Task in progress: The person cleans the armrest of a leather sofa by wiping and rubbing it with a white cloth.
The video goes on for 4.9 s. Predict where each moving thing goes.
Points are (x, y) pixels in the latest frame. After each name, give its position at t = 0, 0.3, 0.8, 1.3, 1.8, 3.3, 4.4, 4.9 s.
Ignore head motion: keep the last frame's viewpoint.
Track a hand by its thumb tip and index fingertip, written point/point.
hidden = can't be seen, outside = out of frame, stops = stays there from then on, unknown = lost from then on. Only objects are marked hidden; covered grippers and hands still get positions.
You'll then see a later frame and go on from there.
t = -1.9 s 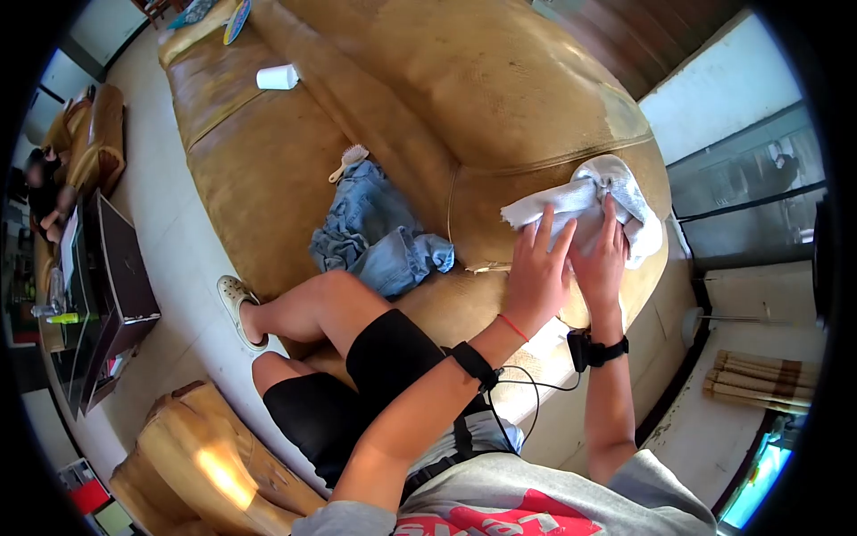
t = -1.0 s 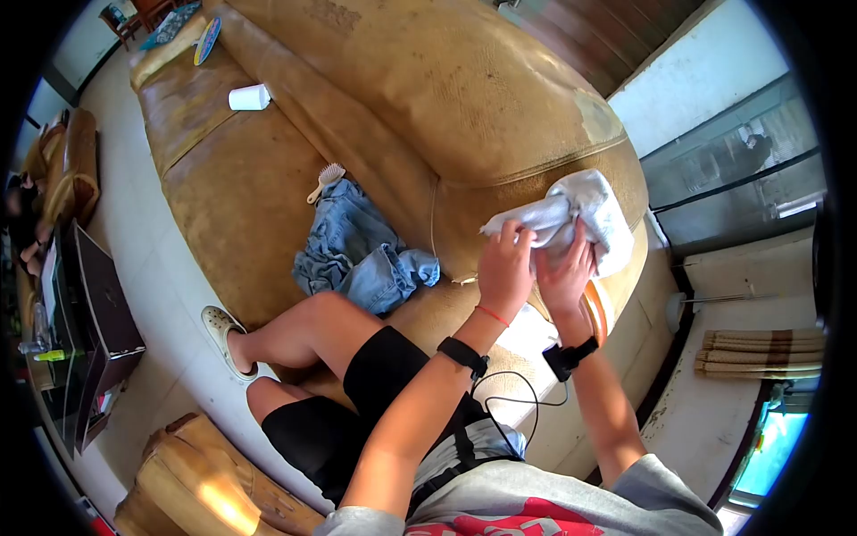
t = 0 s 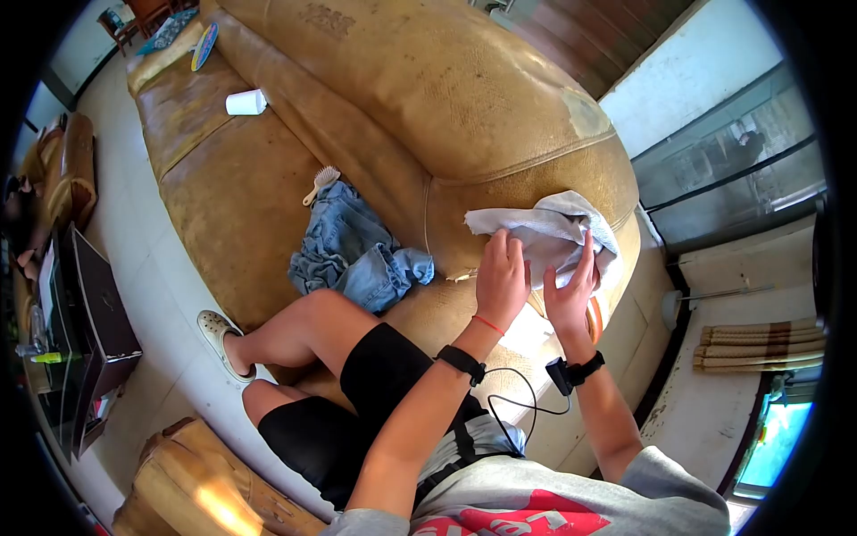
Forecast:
white cloth: (552, 236) (560, 226) (571, 214) (564, 216) (560, 235) (570, 175) (582, 198) (564, 233)
left hand: (522, 262)/(520, 234) (527, 261)/(527, 225) (542, 244)/(536, 212) (539, 240)/(535, 219) (526, 259)/(524, 246) (558, 182)/(547, 158) (553, 203)/(546, 185) (517, 251)/(515, 232)
right hand: (552, 268)/(589, 232) (563, 249)/(607, 214) (558, 224)/(596, 194) (557, 219)/(584, 211) (542, 248)/(558, 242) (570, 207)/(580, 184) (569, 226)/(577, 211) (563, 264)/(593, 233)

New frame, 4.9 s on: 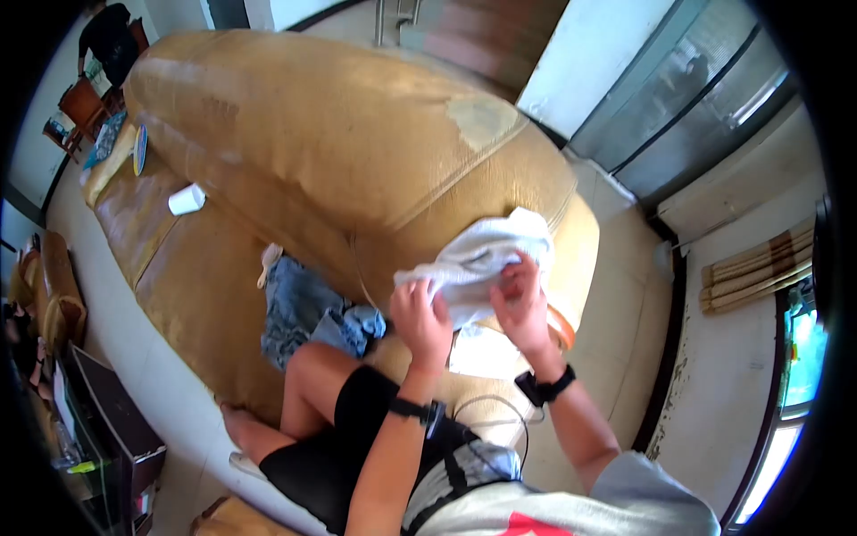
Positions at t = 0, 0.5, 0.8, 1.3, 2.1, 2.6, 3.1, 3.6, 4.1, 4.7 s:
white cloth: (482, 261) (473, 217) (475, 203) (481, 225) (466, 230) (460, 229) (455, 247) (469, 208) (467, 196) (464, 200)
left hand: (438, 294)/(428, 277) (482, 246)/(450, 203) (483, 216)/(456, 180) (459, 242)/(451, 235) (440, 264)/(428, 259) (435, 266)/(426, 258) (405, 273)/(393, 275) (441, 249)/(435, 213) (449, 243)/(441, 204) (448, 241)/(437, 208)
right hand: (492, 292)/(515, 250) (501, 223)/(513, 203) (482, 205)/(499, 179) (474, 212)/(494, 183) (442, 231)/(438, 204) (442, 230)/(435, 202) (426, 250)/(436, 230) (459, 194)/(474, 159) (462, 183)/(480, 158) (466, 183)/(482, 156)

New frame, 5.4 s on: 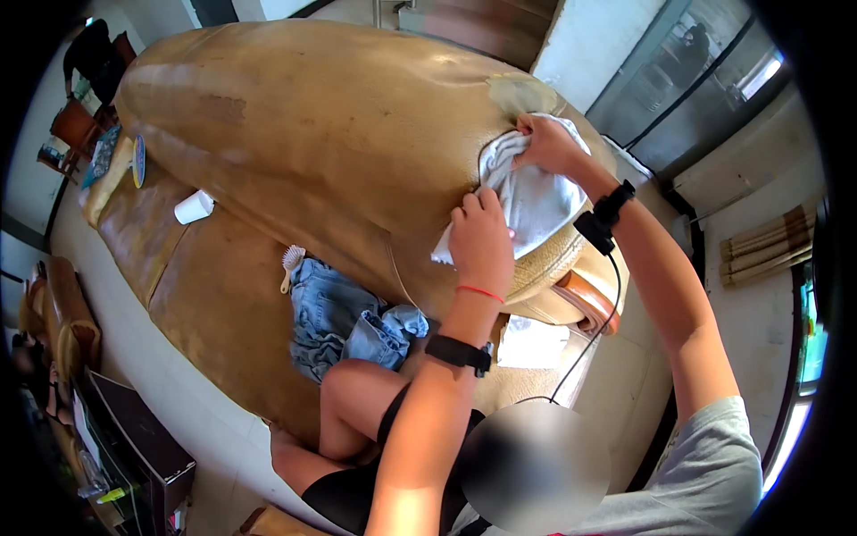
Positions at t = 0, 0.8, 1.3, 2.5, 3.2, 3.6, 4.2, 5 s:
white cloth: (520, 188) (516, 197) (516, 196) (512, 202) (515, 199) (516, 196) (486, 235) (504, 195)
left hand: (507, 231)/(490, 206) (504, 236)/(486, 212) (505, 234)/(483, 207) (502, 236)/(474, 214) (501, 232)/(474, 218) (499, 230)/(473, 215) (455, 290)/(429, 281) (503, 238)/(474, 200)
right hand: (512, 167)/(528, 138) (503, 169)/(509, 151) (506, 171)/(515, 149) (501, 170)/(511, 152) (501, 168)/(512, 153) (497, 169)/(510, 155) (477, 219)/(474, 208) (518, 183)/(522, 144)

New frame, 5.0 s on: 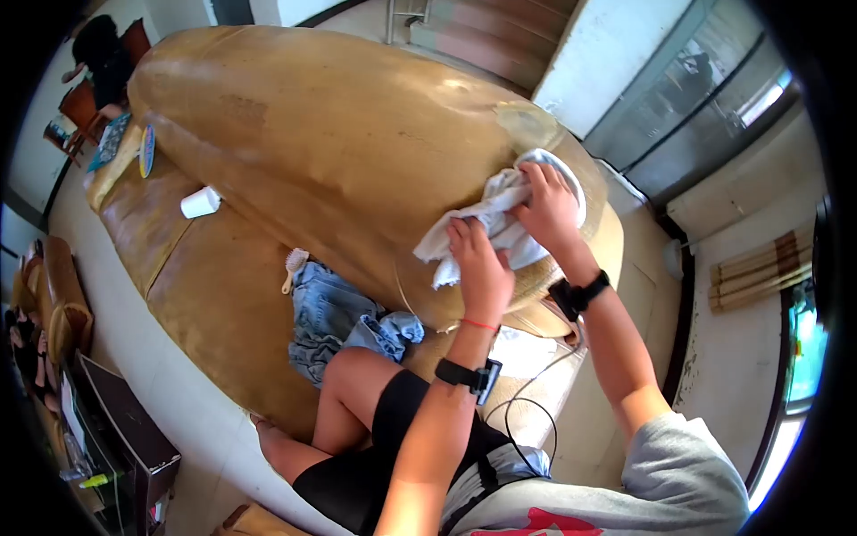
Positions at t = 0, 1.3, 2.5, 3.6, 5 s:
white cloth: (502, 214) (516, 213) (510, 217) (507, 245) (493, 225)
left hand: (499, 253)/(475, 218) (498, 260)/(500, 241) (493, 269)/(492, 241) (499, 292)/(471, 254) (490, 258)/(477, 244)
right hand: (516, 204)/(521, 169) (530, 206)/(531, 183) (520, 217)/(522, 179) (513, 258)/(545, 214) (502, 233)/(505, 194)

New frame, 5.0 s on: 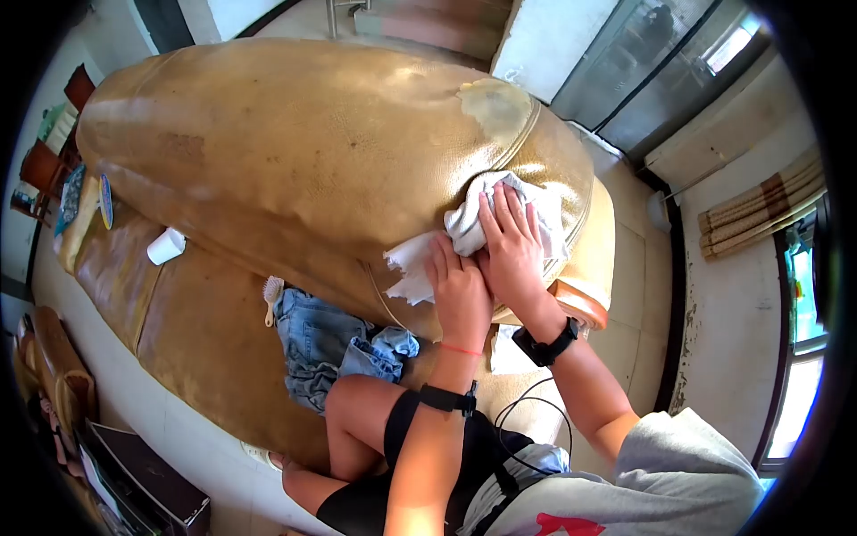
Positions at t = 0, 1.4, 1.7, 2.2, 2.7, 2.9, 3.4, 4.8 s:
white cloth: (475, 230) (475, 272) (478, 251) (479, 251) (488, 264) (492, 236) (496, 230) (508, 285)
left hand: (478, 267)/(461, 253) (412, 321)/(416, 316) (473, 291)/(447, 267) (475, 278)/(458, 265) (473, 323)/(451, 302) (518, 272)/(484, 237) (495, 280)/(485, 253) (469, 313)/(463, 291)
right hand: (488, 239)/(485, 195) (470, 266)/(480, 198) (505, 275)/(480, 197) (508, 269)/(475, 200) (510, 274)/(490, 205) (528, 258)/(507, 171) (525, 254)/(500, 166) (522, 311)/(502, 274)

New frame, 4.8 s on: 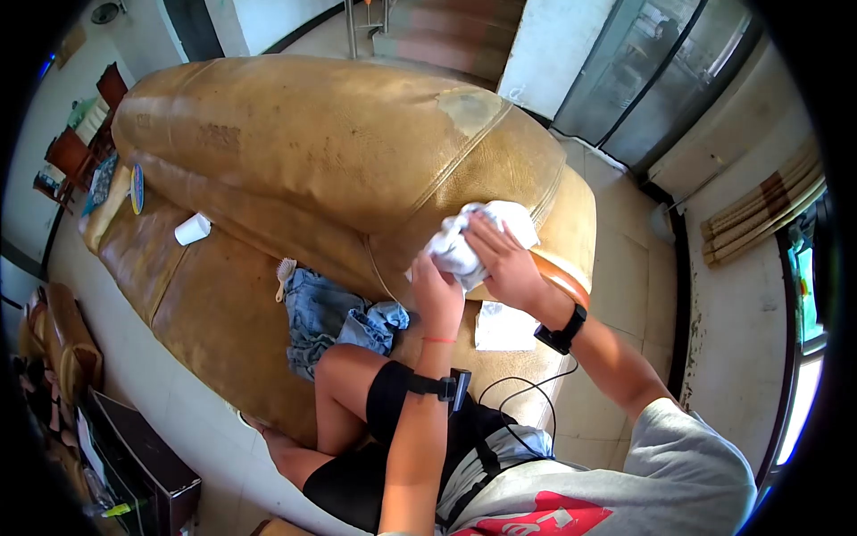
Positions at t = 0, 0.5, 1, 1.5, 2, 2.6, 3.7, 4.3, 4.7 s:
white cloth: (474, 241) (477, 166) (473, 182) (463, 207) (466, 224) stops
left hand: (442, 267)/(437, 247) (475, 188)/(468, 176) (468, 214)/(466, 207) (457, 253)/(452, 245) (457, 264)/(447, 257) (457, 265)/(445, 254) (456, 268)/(443, 258) (455, 268)/(443, 252) (455, 267)/(441, 250)
right hand: (488, 266)/(467, 229) (488, 165)/(488, 131) (482, 186)/(475, 150) (459, 235)/(442, 200) (451, 251)/(440, 225) (448, 250)/(442, 225) (450, 252)/(442, 226) (445, 253)/(441, 226) (443, 252)/(441, 225)

